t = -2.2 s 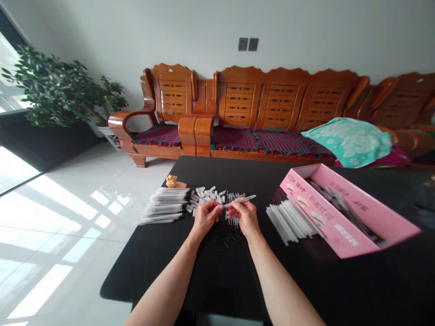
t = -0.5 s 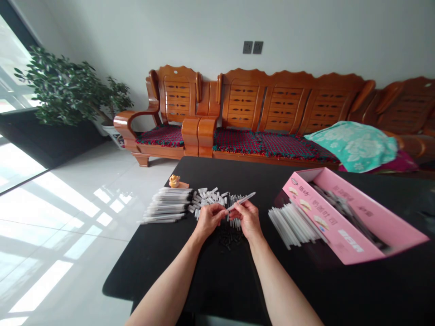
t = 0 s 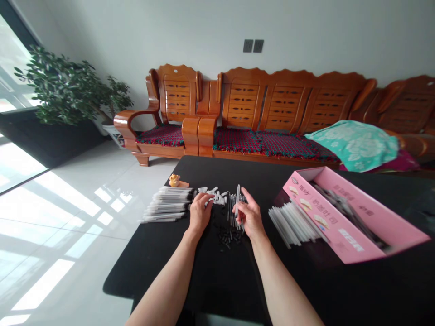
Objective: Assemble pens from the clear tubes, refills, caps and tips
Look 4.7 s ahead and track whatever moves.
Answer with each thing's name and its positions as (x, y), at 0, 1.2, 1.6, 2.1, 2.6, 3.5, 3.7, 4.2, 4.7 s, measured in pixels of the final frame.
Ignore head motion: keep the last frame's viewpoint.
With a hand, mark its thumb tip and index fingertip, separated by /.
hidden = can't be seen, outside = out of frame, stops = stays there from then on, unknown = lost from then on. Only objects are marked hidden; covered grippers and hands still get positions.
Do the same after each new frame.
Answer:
clear pen tube: (237, 203) (239, 202) (239, 201) (238, 203) (239, 201) (239, 204) (239, 205) (207, 195) (160, 199)
translucent pen cap: (209, 197) (218, 202) (218, 202) (211, 192) (220, 202) (224, 206) (225, 208) (192, 194) (144, 203)
left hand: (212, 199)/(215, 197) (220, 202)/(221, 201) (220, 202)/(220, 201) (214, 197)/(215, 192) (222, 203)/(223, 200) (226, 205)/(227, 205) (230, 208)/(233, 207) (196, 192)/(199, 192) (143, 198)/(147, 196)
right hand: (239, 203)/(240, 189) (246, 197)/(240, 198) (245, 197)/(239, 199) (243, 199)/(238, 200) (246, 198)/(241, 199) (243, 198)/(239, 201) (244, 198)/(241, 202) (246, 198)/(240, 197) (258, 196)/(253, 194)

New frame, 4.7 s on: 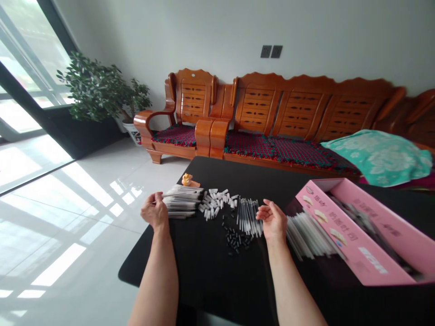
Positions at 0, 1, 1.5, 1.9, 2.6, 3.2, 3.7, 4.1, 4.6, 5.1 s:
clear pen tube: hidden hidden (278, 234) (263, 223) (268, 227) stops
pile of clear pen tubes: (307, 235) (307, 235) (307, 235) (307, 235) (299, 235) (292, 232) stops
pink cardboard box: (365, 231) (365, 231) (365, 231) (365, 231) (365, 231) (365, 231) (368, 231) (361, 228) (346, 222) (346, 222)
left hand: (158, 194)/(161, 193) (189, 191)/(189, 190) (215, 199)/(217, 200) (223, 208)/(222, 204) (220, 204)/(222, 204) (220, 203)/(221, 204) (219, 203)/(221, 204) stops
right hand: (270, 202)/(265, 200) (282, 220)/(281, 222) (280, 227)/(281, 226) (267, 219)/(270, 221) (303, 230)/(312, 225) (304, 223)/(312, 222) (328, 219)/(332, 210) (338, 220)/(334, 213) (298, 213)/(298, 208) (271, 223)/(272, 229)

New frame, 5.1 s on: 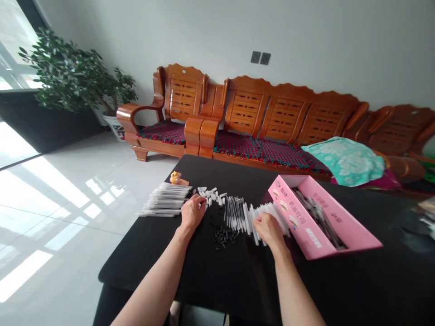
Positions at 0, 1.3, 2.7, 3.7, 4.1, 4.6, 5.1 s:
clear pen tube: (256, 228) (242, 205) (243, 204) (256, 202) (256, 202) (237, 204) (247, 202)
thin pen refill: hidden hidden (222, 213) (212, 197) (213, 197) (225, 206) (245, 202)
left hand: (205, 202)/(207, 202) (209, 205)/(214, 201) (222, 215)/(221, 213) (209, 201)/(210, 203) (210, 201)/(211, 203) (217, 202)/(216, 205) (222, 215)/(224, 213)
right hand: (256, 219)/(256, 224) (239, 204)/(240, 204) (241, 203)/(241, 204) (257, 200)/(255, 201) (254, 201)/(254, 201) (240, 204)/(239, 202) (248, 203)/(246, 200)

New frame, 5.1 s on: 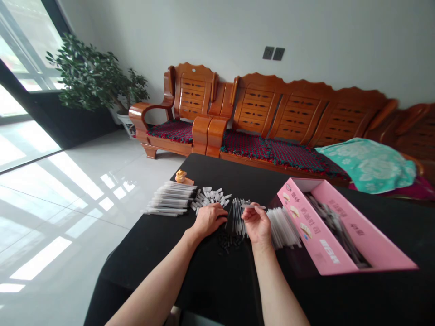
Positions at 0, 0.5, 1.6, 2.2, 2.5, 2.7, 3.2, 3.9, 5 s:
clear pen tube: (254, 206) (250, 208) (244, 208) (244, 207) (243, 208) (243, 207) (243, 207) (243, 207) (246, 208)
thin pen refill: (252, 206) (248, 208) (242, 208) (242, 207) (242, 208) (242, 207) (242, 207) (241, 207) (245, 208)
small black pen tip: hidden (222, 208) (226, 208) (225, 208) (225, 208) (225, 209) (225, 208) (225, 210) (231, 212)
left hand: (227, 218)/(229, 216) (223, 206)/(223, 204) (227, 210)/(225, 208) (225, 206)/(225, 208) (226, 207)/(224, 214) (227, 208)/(225, 204) (226, 207)/(224, 206) (226, 208)/(224, 213) (221, 204)/(220, 202)
right hand: (255, 207)/(253, 204) (250, 208)/(249, 205) (243, 208)/(243, 206) stops

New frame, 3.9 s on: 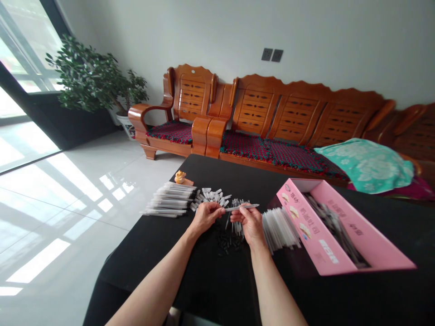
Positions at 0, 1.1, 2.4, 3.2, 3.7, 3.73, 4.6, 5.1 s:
clear pen tube: (242, 207) (246, 208) (245, 211) (240, 212) (242, 212) (242, 212) (187, 194) (159, 217)
translucent pen cap: hidden hidden (210, 203) (220, 209) (225, 210) (225, 210) (172, 191) (143, 215)
thin pen refill: (241, 207) (244, 208) (244, 211) (239, 212) (240, 212) (241, 212) (186, 194) (158, 217)
left hand: (225, 209)/(223, 214) (220, 204)/(219, 203) (214, 199)/(211, 198) (223, 210)/(223, 208) (226, 210)/(226, 213) (227, 210)/(227, 213) (183, 190)/(185, 192) (147, 211)/(144, 213)

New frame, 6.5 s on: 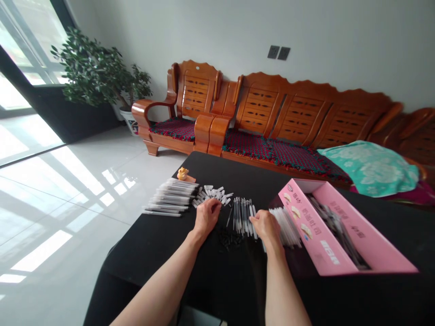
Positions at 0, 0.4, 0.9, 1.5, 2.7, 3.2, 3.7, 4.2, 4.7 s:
clear pen tube: (253, 222) (255, 211) (251, 208) (269, 204) (264, 206) (259, 206) (249, 205) stops
thin pen refill: (229, 216) (229, 216) (229, 211) (241, 207) (263, 206) (259, 206) (249, 207) stops
left hand: (220, 206)/(222, 207) (226, 209)/(225, 210) (226, 216)/(223, 218) (226, 211)/(228, 210) (216, 199)/(216, 200) (220, 210)/(224, 209) (231, 211)/(228, 208) stops
right hand: (252, 217)/(254, 221) (255, 206)/(255, 211) (253, 204)/(252, 208) (264, 205)/(266, 201) (262, 206)/(263, 204) (259, 205)/(258, 203) (249, 206)/(248, 204) stops

